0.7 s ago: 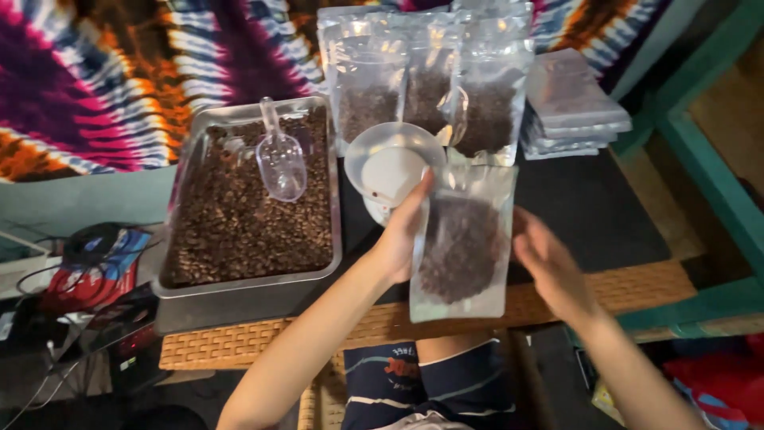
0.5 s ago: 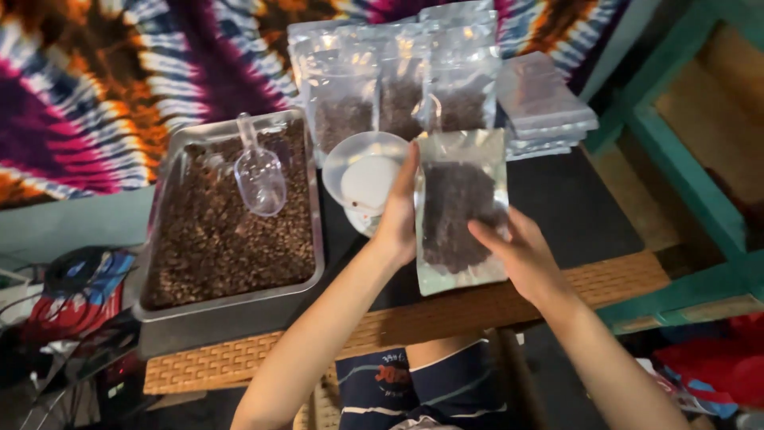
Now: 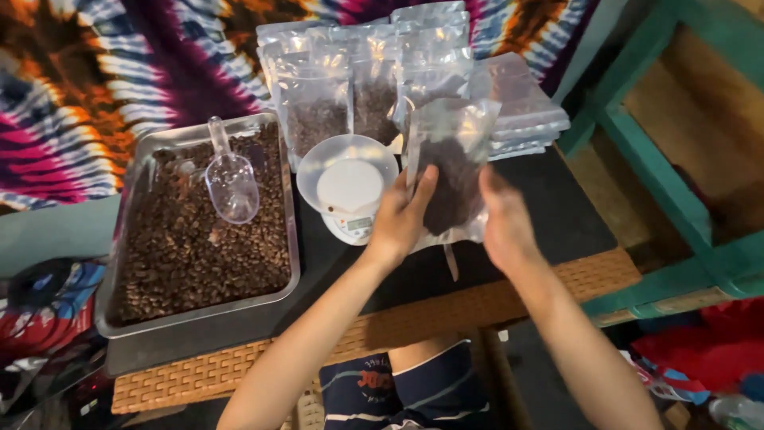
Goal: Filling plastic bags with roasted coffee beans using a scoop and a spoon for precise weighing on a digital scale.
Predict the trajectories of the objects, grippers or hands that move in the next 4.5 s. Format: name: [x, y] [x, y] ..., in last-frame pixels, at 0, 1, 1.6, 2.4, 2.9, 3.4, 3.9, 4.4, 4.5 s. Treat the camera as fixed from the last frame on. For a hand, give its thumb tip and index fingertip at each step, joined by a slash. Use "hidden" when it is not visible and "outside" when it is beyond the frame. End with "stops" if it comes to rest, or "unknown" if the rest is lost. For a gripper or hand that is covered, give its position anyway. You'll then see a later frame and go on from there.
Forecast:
clear pouch of coffee beans: [449, 173] [456, 98] [451, 100] [445, 112] [421, 132] stops
clear plastic scoop: [230, 180] [230, 180] [230, 180] [230, 180] [230, 180] [230, 180] [260, 186] [197, 111] [183, 130]
left hand: [435, 166]/[428, 171] [473, 137]/[434, 116] [454, 127]/[450, 119] [447, 138]/[414, 112] [383, 131]/[333, 82] [183, 164]/[177, 177] [136, 186]/[140, 194] [109, 186]/[119, 196] [106, 187]/[115, 196]
right hand: [478, 171]/[464, 172] [449, 151]/[467, 116] [464, 152]/[492, 118] [466, 169]/[472, 145] [474, 160]/[479, 149] [282, 171]/[279, 154] [221, 164]/[251, 140] [187, 126]/[198, 119] [178, 132]/[179, 131]

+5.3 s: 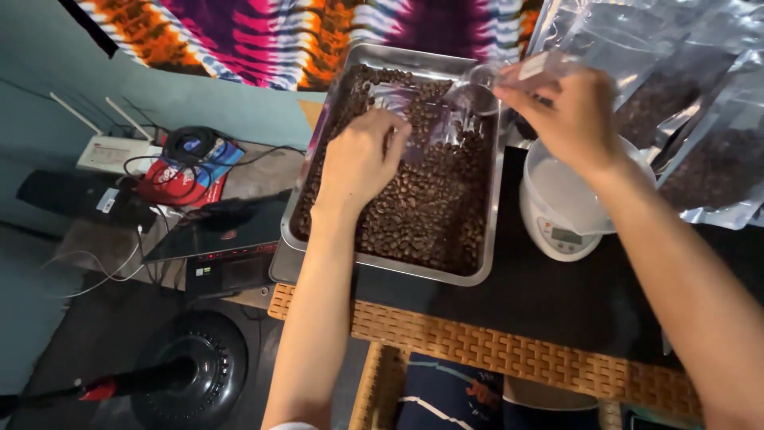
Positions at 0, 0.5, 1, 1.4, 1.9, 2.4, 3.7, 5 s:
clear plastic scoop: [487, 88] [482, 113] [457, 182] [449, 192] [453, 169] [475, 143] [698, 143] [667, 160]
left hand: [405, 129]/[401, 132] [409, 132]/[404, 132] [406, 128]/[401, 126] [405, 127]/[401, 126] [399, 122]/[396, 121] [397, 97]/[424, 102] [602, 118]/[584, 119] [566, 147]/[559, 148]
right hand: [498, 90]/[504, 75] [511, 62]/[527, 58] [461, 126]/[460, 120] [450, 134]/[453, 133] [468, 95]/[471, 114] [537, 51]/[521, 87] outside outside

